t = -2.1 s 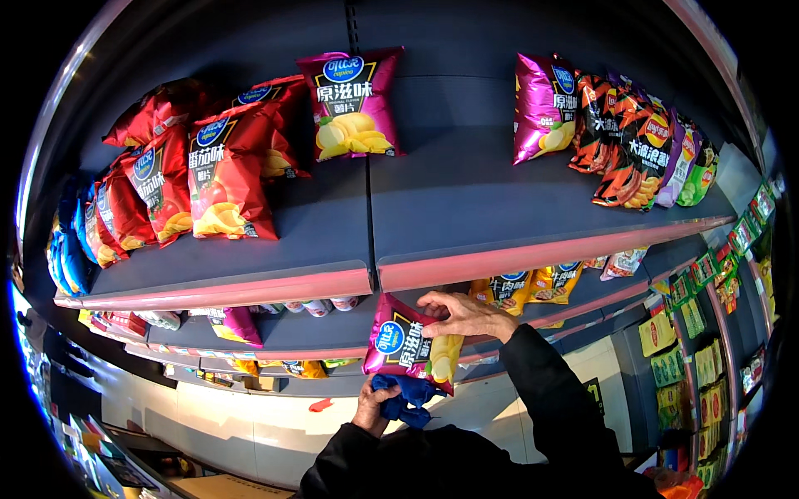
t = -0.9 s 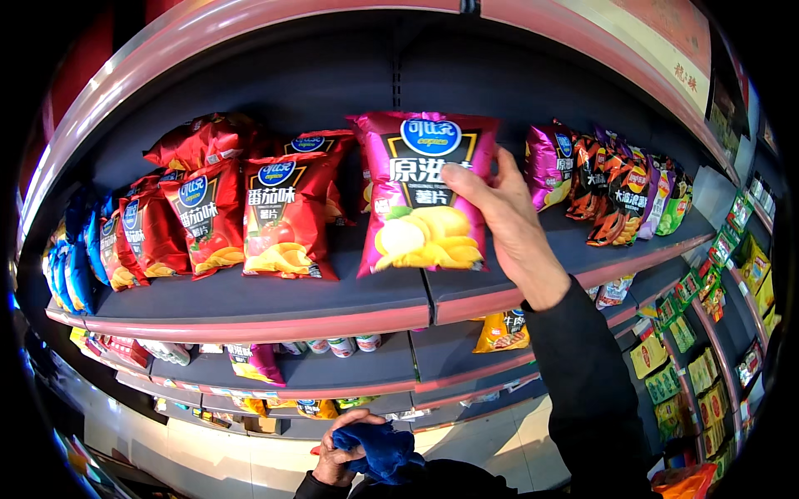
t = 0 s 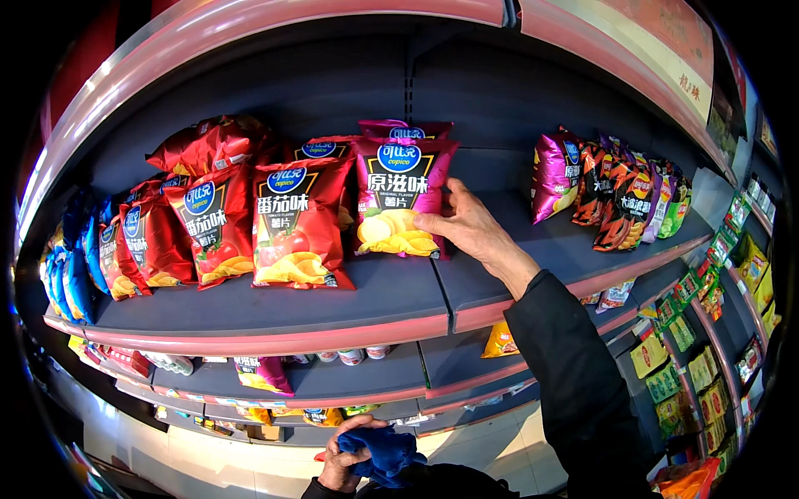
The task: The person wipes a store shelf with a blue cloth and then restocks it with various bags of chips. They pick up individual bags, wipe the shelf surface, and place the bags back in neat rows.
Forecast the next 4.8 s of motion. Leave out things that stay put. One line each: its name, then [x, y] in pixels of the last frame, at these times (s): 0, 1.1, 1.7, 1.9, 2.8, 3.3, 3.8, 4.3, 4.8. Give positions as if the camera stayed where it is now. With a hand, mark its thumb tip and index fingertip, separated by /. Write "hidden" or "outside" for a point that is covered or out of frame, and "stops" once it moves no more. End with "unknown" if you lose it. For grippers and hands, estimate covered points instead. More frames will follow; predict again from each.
blue cloth: [385, 454] [508, 394] [459, 206] [472, 200] [495, 220] [563, 252] [487, 267] [446, 316] [517, 305]
left hand: [368, 455]/[367, 417] [490, 444]/[475, 392] [422, 435]/[426, 408] [410, 431]/[415, 407] [408, 426]/[417, 407] [419, 424]/[430, 406] [421, 423]/[430, 408] [431, 419]/[443, 405] [469, 414]/[471, 396]
right hand: [415, 219]/[433, 185] [506, 413]/[510, 371] [457, 220]/[450, 193] [484, 211]/[472, 191] [508, 214]/[493, 199] [572, 255]/[560, 234] [514, 276]/[495, 258] [431, 372]/[429, 340] [508, 342]/[526, 325]

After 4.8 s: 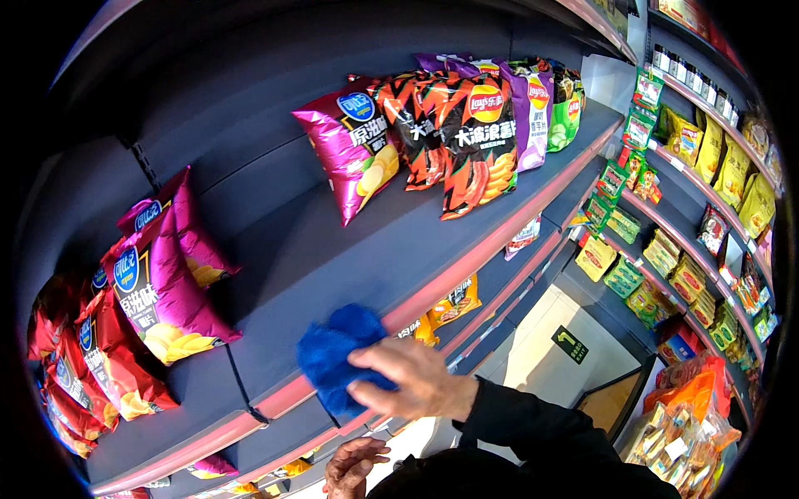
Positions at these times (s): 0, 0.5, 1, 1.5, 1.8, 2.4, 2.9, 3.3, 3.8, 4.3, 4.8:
blue cloth: [343, 357] [525, 221] [380, 437] outside [113, 493] [166, 469] [251, 434] [331, 398] [502, 354] [456, 387] [395, 434]
left hand: [369, 462]/[370, 438] [423, 447]/[422, 424] [397, 450]/[377, 426] outside [116, 488]/[108, 492] [185, 471]/[155, 470] [278, 431]/[231, 443] [370, 407]/[317, 406] [508, 387]/[477, 353] [489, 400]/[453, 373] [401, 443]/[385, 420]
right hand: [357, 396]/[353, 388] [519, 253]/[532, 229] [412, 466]/[385, 437] [369, 484]/[345, 473] [364, 485]/[344, 478] [402, 472]/[383, 466] [451, 449]/[432, 448] [467, 428]/[443, 415] [494, 371]/[482, 344] [480, 414]/[463, 371] [356, 155]/[363, 135]

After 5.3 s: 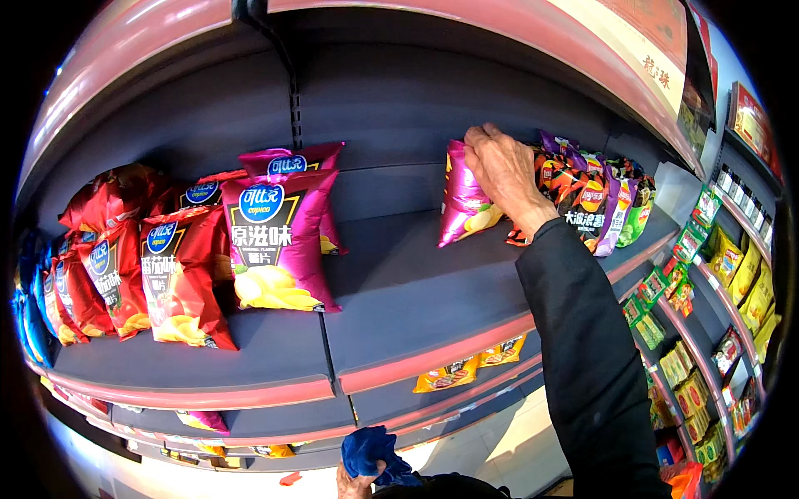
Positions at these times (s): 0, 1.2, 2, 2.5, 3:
blue cloth: [375, 455] [366, 454] [424, 442] [454, 439] [449, 443]
magenta Copico chip bag: [467, 195] [381, 190] [374, 188] stops
black and red Lay's chip bag: [581, 212] [581, 212] [581, 212] [555, 223] [558, 225]
left hand: [377, 463]/[377, 443] [355, 463]/[369, 450] [424, 444]/[426, 424] [458, 449]/[445, 427] [460, 453]/[447, 430]
right hand: [469, 146]/[473, 142] [390, 220]/[423, 179] [582, 265]/[593, 246] [574, 247]/[585, 232] [579, 250]/[584, 229]

